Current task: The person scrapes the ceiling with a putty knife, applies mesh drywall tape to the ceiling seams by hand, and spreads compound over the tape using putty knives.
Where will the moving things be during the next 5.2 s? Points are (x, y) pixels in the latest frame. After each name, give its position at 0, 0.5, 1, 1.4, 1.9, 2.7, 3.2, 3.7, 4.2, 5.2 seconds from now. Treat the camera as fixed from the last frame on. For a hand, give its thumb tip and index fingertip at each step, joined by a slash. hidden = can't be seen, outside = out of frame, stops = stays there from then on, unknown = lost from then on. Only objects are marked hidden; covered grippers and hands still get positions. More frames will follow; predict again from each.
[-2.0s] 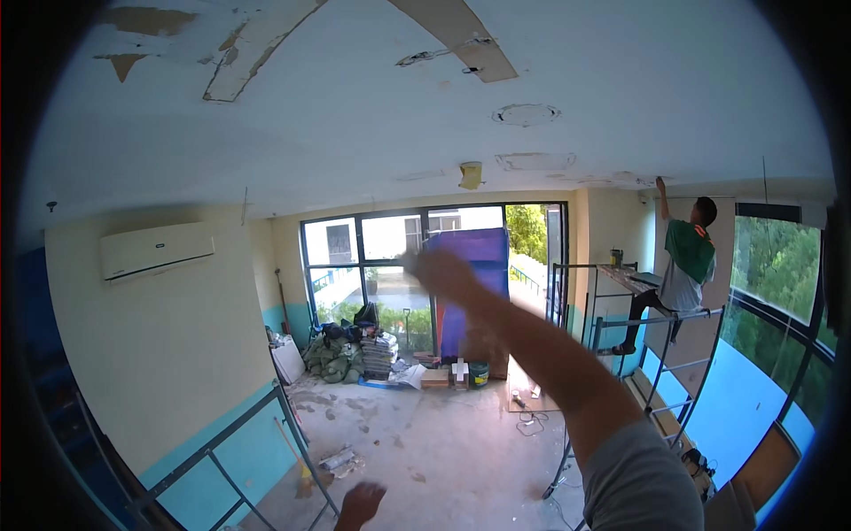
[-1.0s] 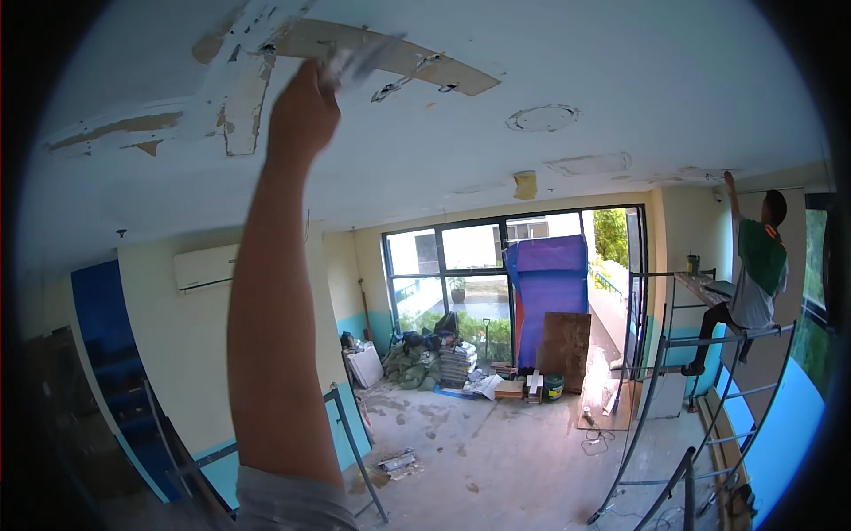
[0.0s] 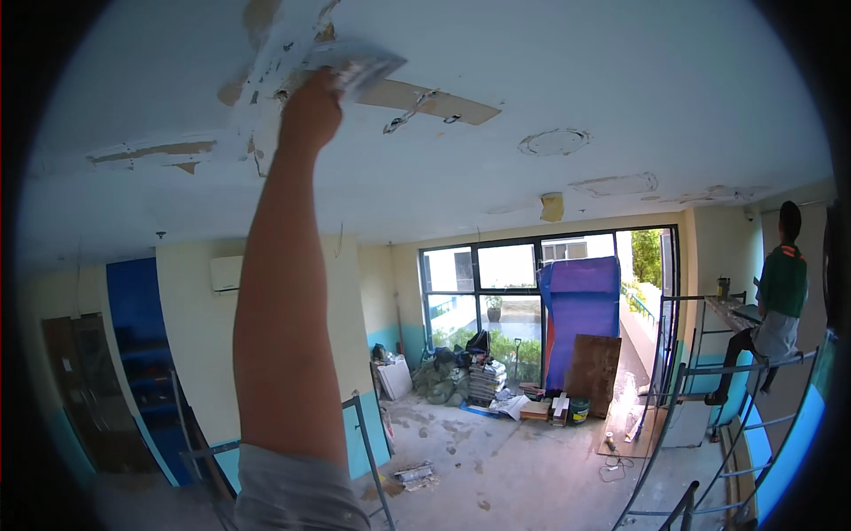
wide metal putty knife: (362, 68) (422, 143) outside outside outside hidden hidden hidden hidden (191, 520)
left hand: (344, 90)/(333, 73) (392, 160)/(394, 151) outside outside outside unknown
right hand: (639, 492)/(651, 485) (574, 482)/(582, 471) (484, 492)/(488, 481) (454, 498)/(456, 488) outside outside outside outside outside (201, 454)/(199, 462)

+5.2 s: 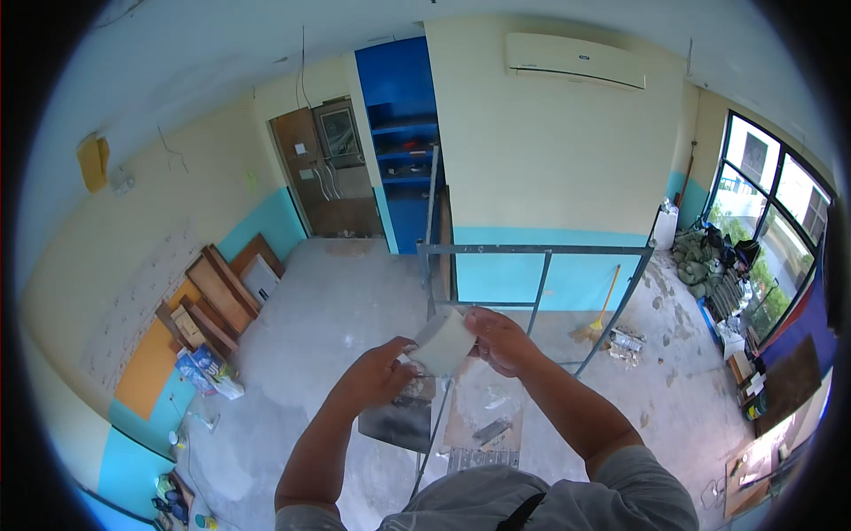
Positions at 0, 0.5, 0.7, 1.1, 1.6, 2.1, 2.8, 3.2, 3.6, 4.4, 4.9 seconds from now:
wide metal putty knife: (396, 416) (458, 373) (476, 360) (486, 339) (458, 212) (315, 20) (216, 23) (218, 30) (214, 34) (211, 40) (412, 347)
roll of white mesh tape: (443, 342) (510, 298) (515, 292) (538, 264) (564, 77) outside outside outside outside outside (457, 294)
left hand: (414, 368)/(412, 348) (475, 334)/(469, 317) (491, 322)/(482, 302) (498, 316)/(494, 291) (496, 176)/(493, 136) outside outside outside outside outside (444, 302)/(440, 305)
right hand: (465, 317)/(452, 317) (516, 304)/(520, 287) (531, 298)/(538, 277) (550, 274)/(544, 263) (532, 73)/(532, 78) unknown

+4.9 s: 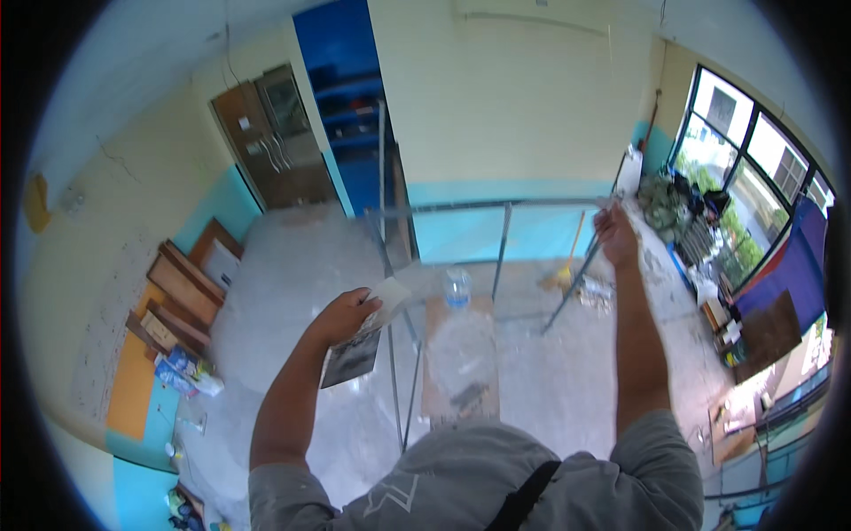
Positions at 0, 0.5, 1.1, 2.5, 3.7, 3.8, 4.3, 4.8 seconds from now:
wide metal putty knife: (351, 356) (409, 406) (404, 432) (335, 514) outside outside outside outside
roll of white mesh tape: (386, 300) (430, 363) (413, 392) (349, 518) hidden hidden outside outside
strip of mesh drywall tape: hidden hidden hidden hidden (357, 494) (367, 500) (340, 523) (348, 525)
left hand: (378, 302)/(376, 302) (421, 362)/(423, 367) (397, 389)/(412, 402) outside/(342, 520) outside outside outside outside
right hand: (618, 205)/(609, 200) (446, 358)/(450, 348) (416, 399)/(412, 378) (364, 501)/(337, 483) (356, 495)/(331, 470) (354, 493)/(331, 469) (324, 519)/(298, 497) (330, 521)/(304, 499)

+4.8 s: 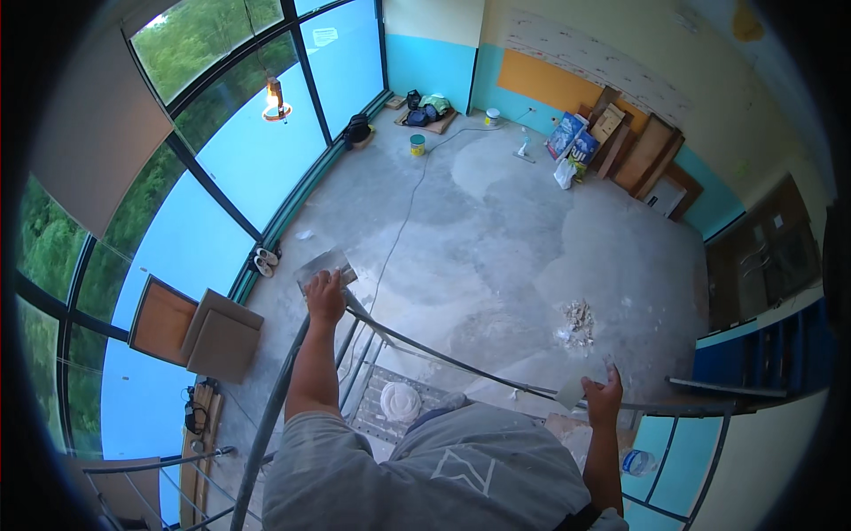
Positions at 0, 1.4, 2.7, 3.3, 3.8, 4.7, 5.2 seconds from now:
roll of white mesh tape: (314, 283) (319, 263) hidden hidden hidden hidden hidden
right hand: (586, 380)/(607, 357) (578, 394)/(582, 383) unknown

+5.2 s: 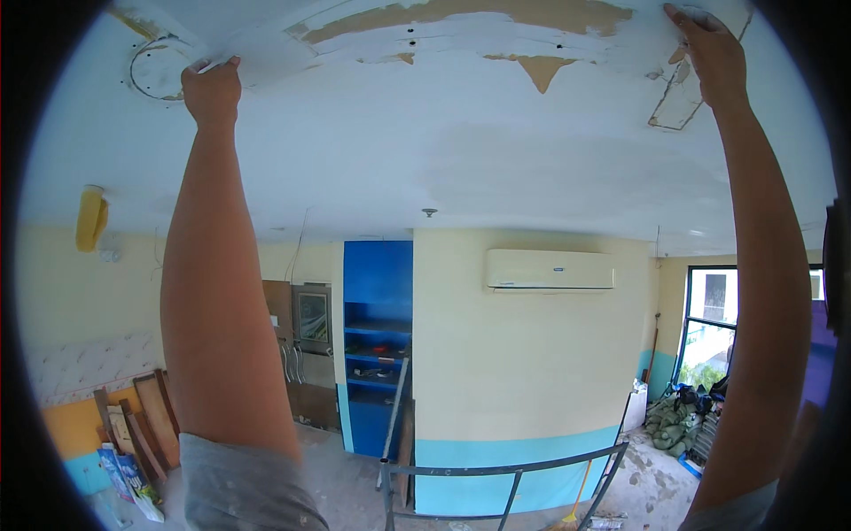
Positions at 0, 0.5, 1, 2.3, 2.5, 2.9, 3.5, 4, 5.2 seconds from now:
strip of mesh drywall tape: (445, 13) (448, 12) (455, 9) (460, 5) (463, 3) (468, 5) (471, 5) (477, 2) (446, 11)
left hand: (241, 58)/(213, 63) (239, 58)/(211, 64) (240, 54)/(211, 63) (285, 38)/(229, 63) outside/(319, 9) outside/(323, 27) (264, 48)/(253, 62) (361, 6)/(354, 1) (243, 71)/(235, 63)
right hand: (673, 15)/(683, 21) (674, 12)/(679, 22) (673, 12)/(682, 18) (651, 6)/(685, 20) (640, 4)/(677, 19) outside/(681, 16) (659, 5)/(684, 26) outside (662, 17)/(677, 21)

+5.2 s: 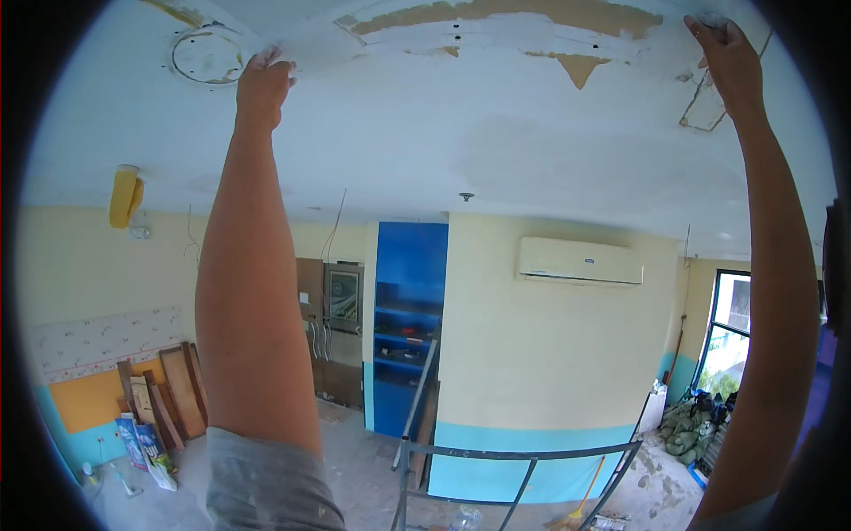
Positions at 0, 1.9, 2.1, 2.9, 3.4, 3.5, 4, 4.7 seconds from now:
strip of mesh drywall tape: (485, 11) (399, 21) (393, 19) (382, 26) hidden hidden hidden hidden
left hand: (292, 59)/(281, 50) (304, 39)/(251, 49) (280, 44)/(235, 56) (308, 196)/(278, 208) outside outside unknown

